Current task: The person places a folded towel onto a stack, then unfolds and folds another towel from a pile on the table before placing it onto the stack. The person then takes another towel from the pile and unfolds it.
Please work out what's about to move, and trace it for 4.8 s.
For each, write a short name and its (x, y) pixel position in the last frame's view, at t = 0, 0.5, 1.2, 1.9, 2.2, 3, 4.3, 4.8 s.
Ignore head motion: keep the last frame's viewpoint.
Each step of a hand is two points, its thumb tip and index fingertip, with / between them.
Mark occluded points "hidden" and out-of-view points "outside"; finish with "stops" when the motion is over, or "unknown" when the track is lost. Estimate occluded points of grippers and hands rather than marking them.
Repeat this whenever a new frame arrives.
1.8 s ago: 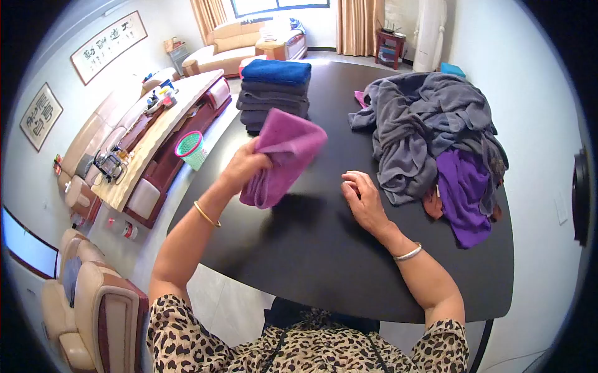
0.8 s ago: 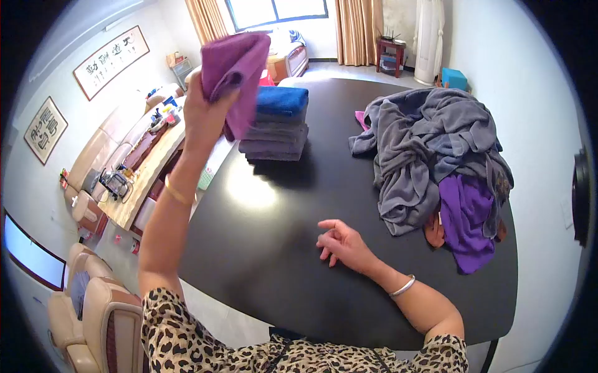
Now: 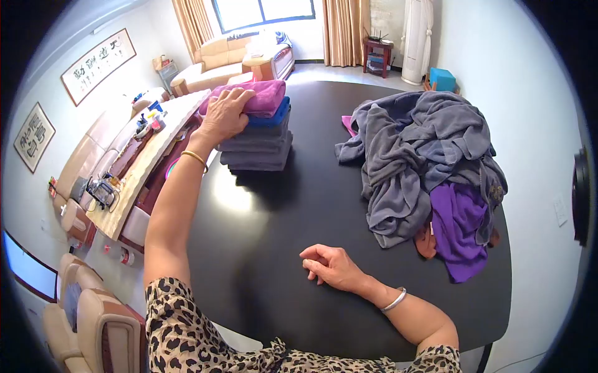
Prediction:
gray towel with white tag: (395, 209) (395, 209) (395, 209) (395, 209) (395, 209) (386, 203) (318, 252) (320, 245)
left hand: (243, 113)/(253, 92) (250, 106)/(243, 89) (250, 98)/(244, 93) (301, 243)/(300, 240) (302, 248)/(301, 245) (307, 262)/(304, 258) (261, 213)/(285, 216) (296, 262)/(286, 228)
right hand: (304, 262)/(301, 257) (304, 263)/(301, 259) (304, 263)/(300, 259) (307, 264)/(302, 259) (309, 260)/(304, 254) (395, 184)/(391, 173) (331, 244)/(335, 229) (363, 219)/(362, 211)

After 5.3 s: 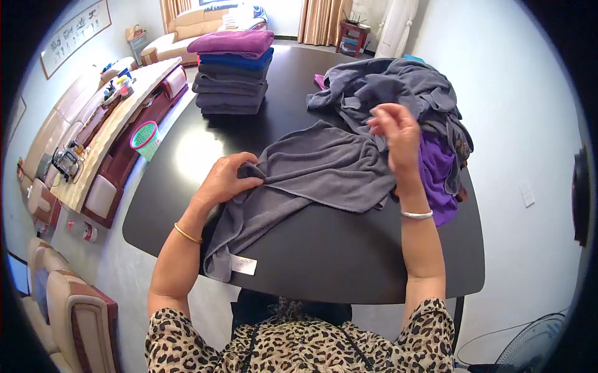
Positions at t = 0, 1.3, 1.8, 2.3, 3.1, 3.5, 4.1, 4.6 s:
gray towel with white tag: (304, 174) (278, 180) (285, 203) (307, 192) (287, 187) (287, 191) stops
left hand: (256, 183)/(253, 164) (190, 128)/(205, 125) (250, 153)/(245, 161) (296, 179)/(279, 178) (232, 149)/(243, 133) (240, 150)/(253, 144) (254, 164)/(260, 165) (243, 186)/(226, 186)
right hand: (377, 112)/(376, 109) (352, 137)/(346, 136) (340, 158)/(340, 157) (312, 222)/(324, 222) (336, 216)/(315, 195) (341, 207)/(320, 187) (331, 206)/(323, 201) (340, 198)/(332, 196)

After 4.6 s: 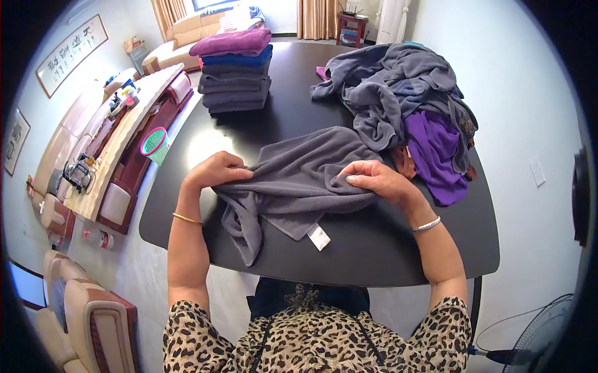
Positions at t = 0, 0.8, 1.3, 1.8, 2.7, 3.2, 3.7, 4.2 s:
gray towel with white tag: (297, 179) (308, 147) (303, 134) (320, 170) (297, 191) (313, 195) (311, 194) (308, 198)
left hand: (249, 178)/(233, 179) (197, 79)/(199, 63) (174, 57)/(182, 42) (133, 83)/(137, 59) (232, 192)/(233, 183) (232, 228)/(239, 220) (232, 223)/(236, 218) (209, 207)/(214, 199)
right hand: (346, 182)/(338, 181) (402, 129)/(387, 110) (440, 100)/(437, 84) (487, 135)/(477, 114) (370, 206)/(371, 200) (378, 230)/(374, 225) (377, 242)/(371, 238) (389, 219)/(384, 211)

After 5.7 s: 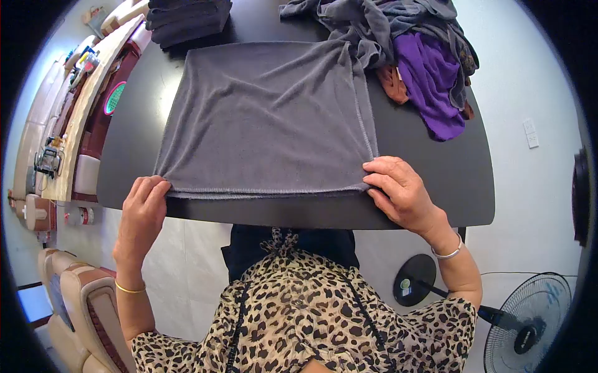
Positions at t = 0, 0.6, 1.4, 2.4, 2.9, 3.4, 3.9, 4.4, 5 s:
gray towel with white tag: (269, 121) (248, 121) (273, 114) (266, 118) (249, 71) (223, 30) outside (235, 161) (235, 137)
left hand: (157, 196)/(164, 184) (156, 194)/(155, 192) (157, 192)/(154, 189) (154, 189)/(152, 186) (99, 101)/(99, 90) unknown
right hand: (373, 192)/(371, 180) (376, 178)/(369, 165) (394, 169)/(385, 160) (377, 189)/(373, 181) (424, 62)/(412, 56) unknown

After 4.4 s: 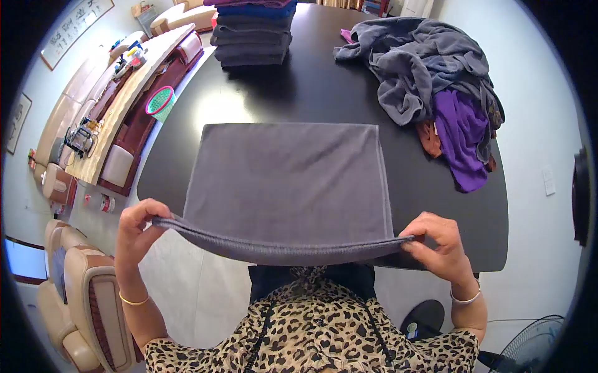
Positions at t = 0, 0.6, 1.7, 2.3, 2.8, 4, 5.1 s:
gray towel with white tag: (290, 191) (282, 168) (291, 169) (282, 170) (288, 190) (272, 174) (265, 168)
left hand: (167, 227)/(167, 220) (194, 130)/(195, 134) (259, 199)/(262, 152) (274, 214)/(272, 160) (299, 271)/(311, 264) (241, 198)/(227, 177) (299, 244)/(271, 188)
right hand: (409, 245)/(405, 238) (382, 130)/(383, 138) (356, 190)/(354, 145) (362, 240)/(355, 200) (371, 270)/(359, 235) (308, 153)/(312, 154) (297, 228)/(291, 168)

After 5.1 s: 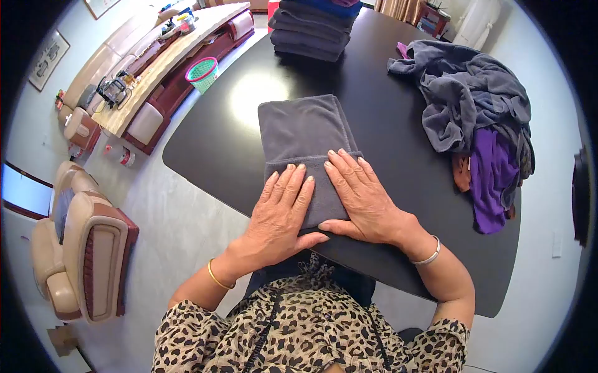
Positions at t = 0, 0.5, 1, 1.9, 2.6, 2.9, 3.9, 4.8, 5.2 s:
gray towel with white tag: (308, 159) (312, 163) (308, 168) (307, 148) (346, 154) (349, 149) (355, 103) (335, 92) outside
left hand: (323, 238)/(310, 179) (280, 228)/(293, 204) (264, 192)/(275, 171) (288, 150)/(284, 126) (355, 145)/(354, 112) (347, 154)/(348, 116) (343, 103)/(344, 97) (327, 73)/(330, 71) outside
right hand: (324, 223)/(333, 164) (361, 216)/(351, 190) (368, 172)/(367, 151) (325, 148)/(322, 116) (343, 161)/(363, 120) (340, 176)/(362, 128) (417, 120)/(401, 124) (395, 134)/(393, 118) (377, 140)/(373, 131)

